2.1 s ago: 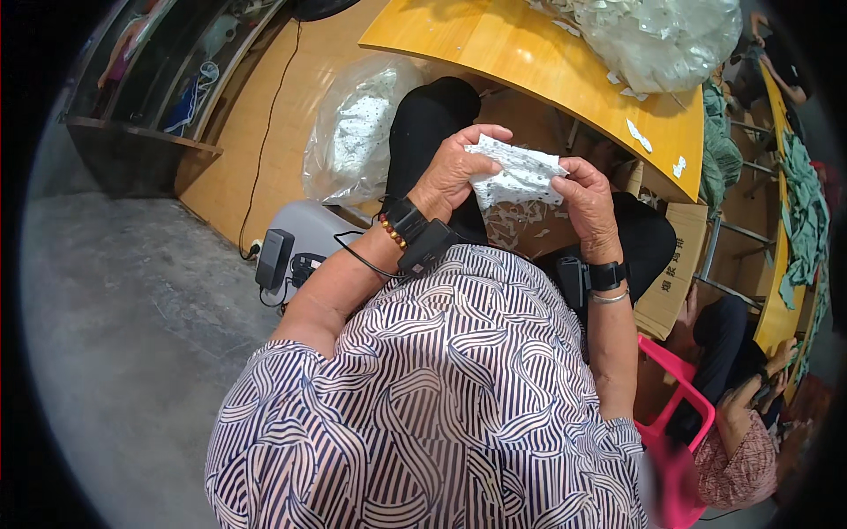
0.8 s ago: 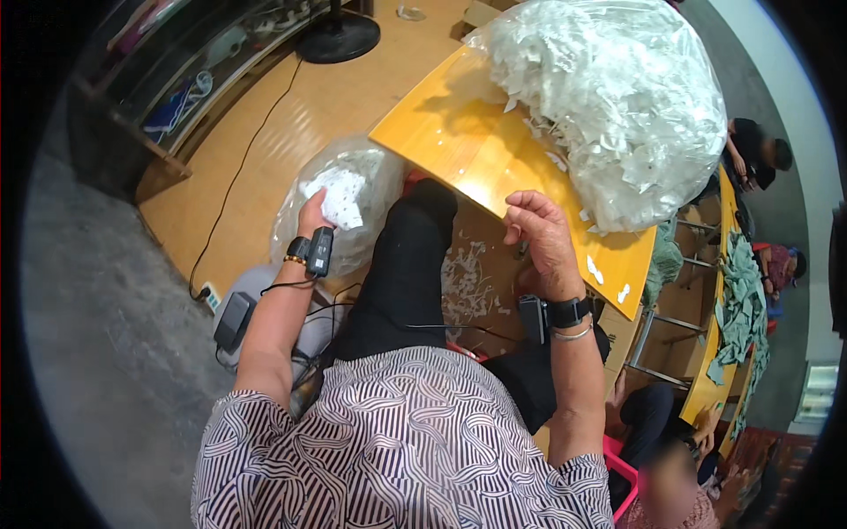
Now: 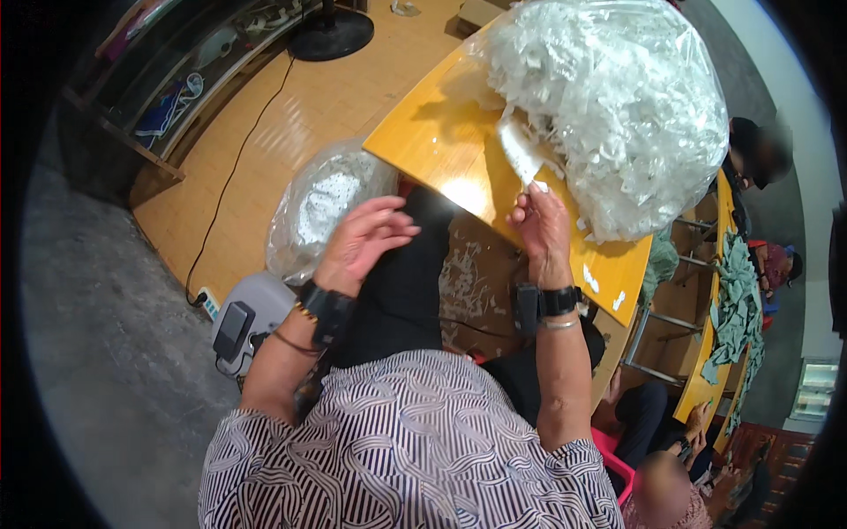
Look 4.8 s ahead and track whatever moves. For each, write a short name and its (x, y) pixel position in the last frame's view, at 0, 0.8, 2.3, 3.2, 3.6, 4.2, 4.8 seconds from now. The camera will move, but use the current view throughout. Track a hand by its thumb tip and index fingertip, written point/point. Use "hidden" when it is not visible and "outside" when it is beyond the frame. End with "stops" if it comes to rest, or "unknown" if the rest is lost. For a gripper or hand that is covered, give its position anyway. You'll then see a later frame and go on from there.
white patterned fabric piece: (521, 153) (482, 284) (495, 297) (492, 272) (484, 269) (492, 277) (472, 282)
left hand: (386, 212)/(398, 203) (479, 248)/(485, 252) (505, 295)/(512, 285) (494, 261)/(496, 255) (486, 248)/(496, 250) (467, 271)/(474, 268) (465, 260)/(477, 258)
right hand: (539, 184)/(533, 188) (479, 316)/(483, 307) (527, 275)/(517, 276) (520, 286)/(525, 279) (505, 278)/(503, 276) stops

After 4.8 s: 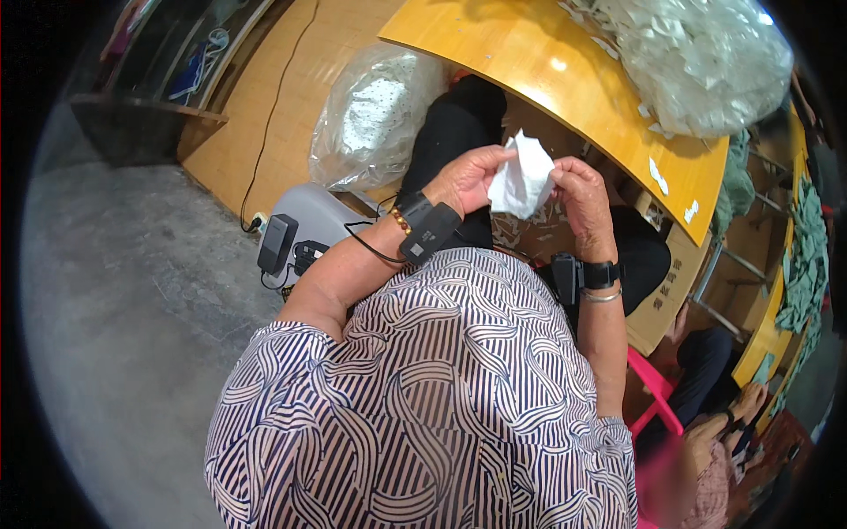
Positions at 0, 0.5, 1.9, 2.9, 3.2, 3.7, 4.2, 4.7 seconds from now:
white patterned fabric piece: (521, 176) (389, 109) (382, 110) stops
white patterned fabric piece: hidden hidden (581, 141) (525, 205) (519, 210) (523, 169) (528, 172) (533, 183)
left hand: (513, 153)/(528, 152) (385, 95)/(396, 89) (531, 148)/(548, 166) (559, 185)/(566, 188) (553, 176)/(556, 187) (519, 112)/(534, 120) (517, 133)/(534, 143) (543, 181)/(551, 167)
right hand: (557, 172)/(552, 172) (539, 168)/(534, 164) (588, 165)/(580, 171) (563, 168)/(552, 168) (555, 169)/(560, 166) (536, 179)/(526, 180) (559, 175)/(550, 157) (568, 179)/(560, 157)

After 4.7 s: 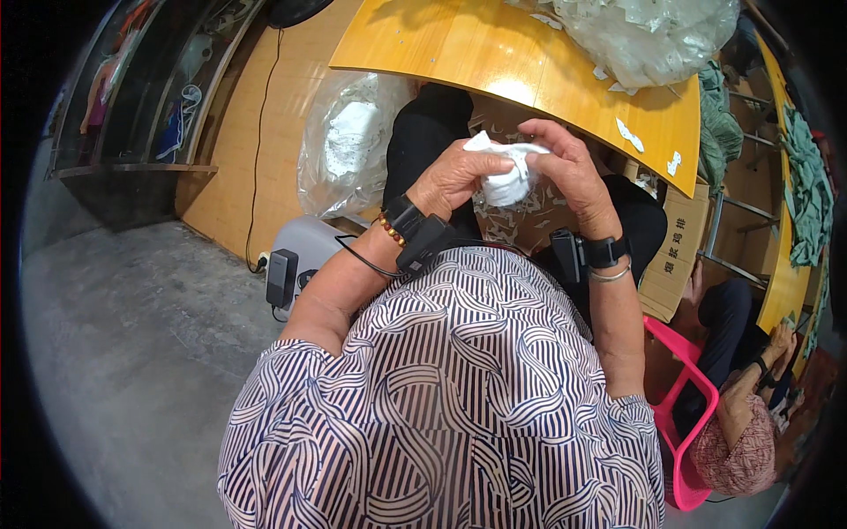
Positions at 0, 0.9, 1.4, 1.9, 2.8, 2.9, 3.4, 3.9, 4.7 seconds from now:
white patterned fabric piece: (504, 172) (442, 134) (350, 136) stops
white patterned fabric piece: hidden hidden hidden (566, 14) (513, 117) (514, 121) (518, 182) (510, 187) (507, 164)
left hand: (511, 167)/(517, 152) (423, 123)/(439, 109) (346, 161)/(346, 170) (381, 131)/(391, 120) (520, 123)/(521, 99) (519, 127)/(523, 102) (538, 178)/(547, 126) (532, 163)/(538, 144) (497, 120)/(517, 125)
right hand: (535, 159)/(523, 139) (551, 166)/(551, 147) (570, 24)/(566, 24) (576, 41)/(576, 50) (525, 191)/(523, 193) (543, 177)/(541, 175) (535, 158)/(546, 151) (556, 145)/(557, 145) (546, 143)/(534, 141)

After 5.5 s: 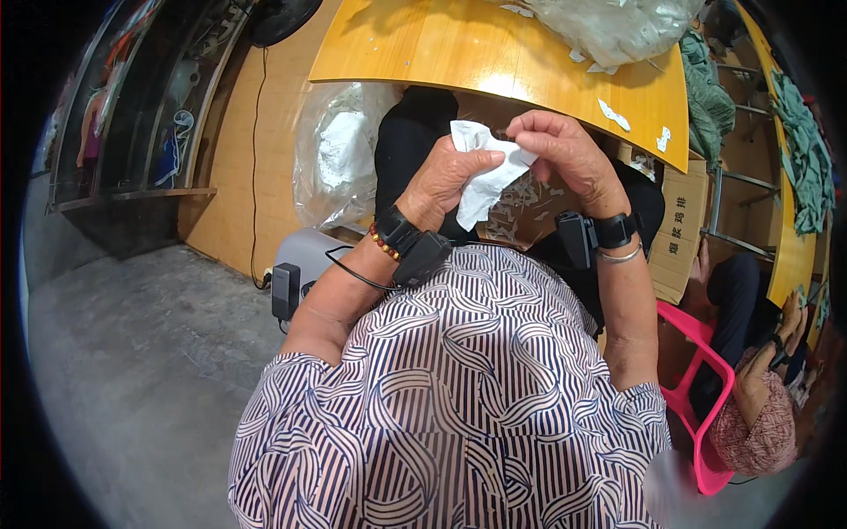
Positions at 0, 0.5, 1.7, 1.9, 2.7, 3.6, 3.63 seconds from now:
white patterned fabric piece: (487, 173) (484, 180) (466, 162) (467, 165) (364, 135) (342, 144) (342, 144)
left hand: (501, 154)/(504, 142) (505, 162)/(509, 154) (459, 122)/(470, 126) (467, 129)/(475, 130) (340, 119)/(348, 109) (356, 151)/(362, 145) (358, 151)/(364, 144)
right hand: (523, 135)/(513, 137) (518, 158)/(504, 141) (492, 175)/(492, 177) (496, 175)/(497, 177) (515, 174)/(512, 158) outside outside

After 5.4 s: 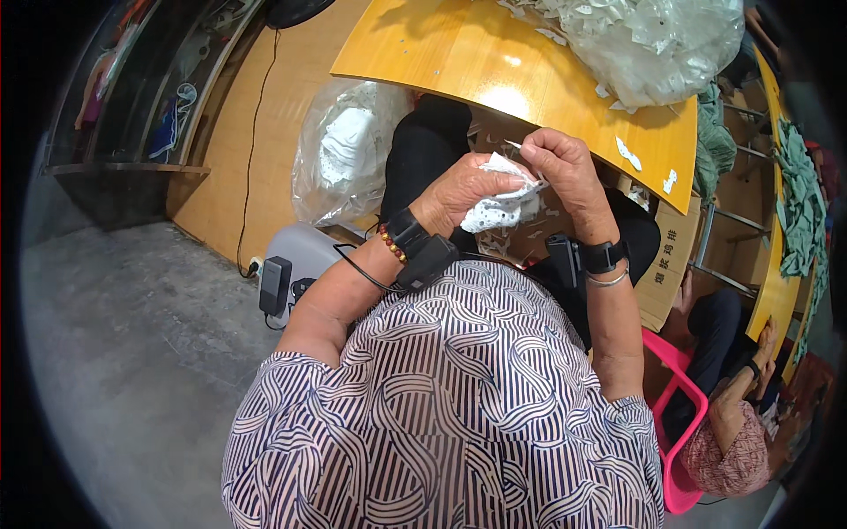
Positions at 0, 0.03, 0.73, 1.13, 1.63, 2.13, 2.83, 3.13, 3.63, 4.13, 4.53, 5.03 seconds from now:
white patterned fabric piece: (502, 197) (502, 198) (486, 174) (491, 191) (480, 167) (494, 167) (346, 141) stops
white patterned fabric piece: hidden hidden hidden hidden hidden hidden hidden hidden (524, 95) (519, 148) (514, 167) (506, 178)
left hand: (520, 180)/(527, 178) (519, 181)/(528, 179) (480, 134)/(503, 138) (501, 181)/(514, 166) (468, 142)/(493, 137) (460, 144)/(485, 140) (338, 168)/(346, 171) (339, 158)/(350, 153) (491, 141)/(511, 147) (523, 137)/(530, 125) (514, 155)/(519, 139) (517, 160)/(522, 152)
right hand: (525, 150)/(524, 155) (524, 150)/(526, 155) (527, 168)/(512, 169) (528, 165)/(521, 168) (529, 179)/(530, 162) (528, 162)/(521, 152) (572, 7)/(567, 7) (578, 0)/(577, 10) (553, 130)/(552, 139) (519, 199)/(521, 209) (539, 160)/(529, 158) (536, 163)/(532, 166)

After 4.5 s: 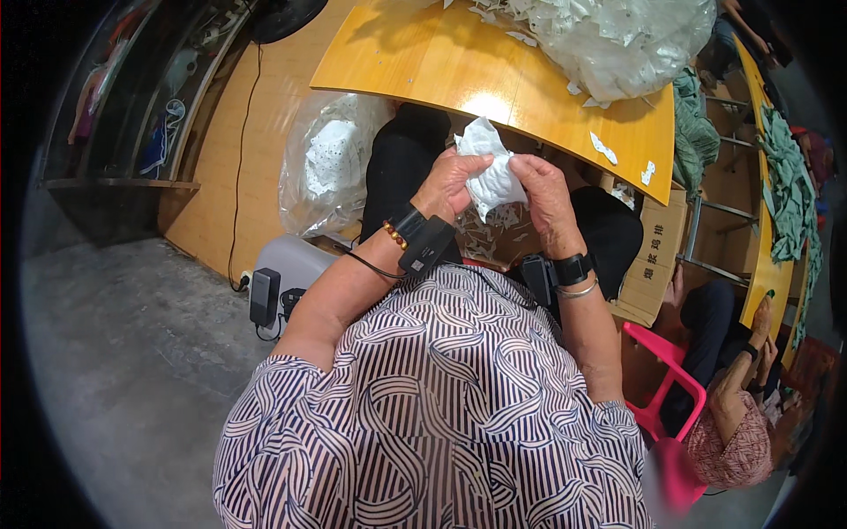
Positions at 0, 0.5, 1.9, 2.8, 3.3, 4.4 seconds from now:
white patterned fabric piece: (490, 169) (482, 181) (494, 159) (460, 184) (458, 180) (321, 153)
left hand: (490, 158)/(495, 142) (493, 163)/(498, 154) (440, 151)/(480, 177) (460, 164)/(472, 154) (454, 155)/(469, 152) (338, 163)/(348, 156)
right hand: (515, 161)/(505, 160) (512, 165)/(508, 168) (491, 154)/(493, 153) (493, 176)/(481, 181) (501, 163)/(496, 162) (559, 28)/(561, 38)

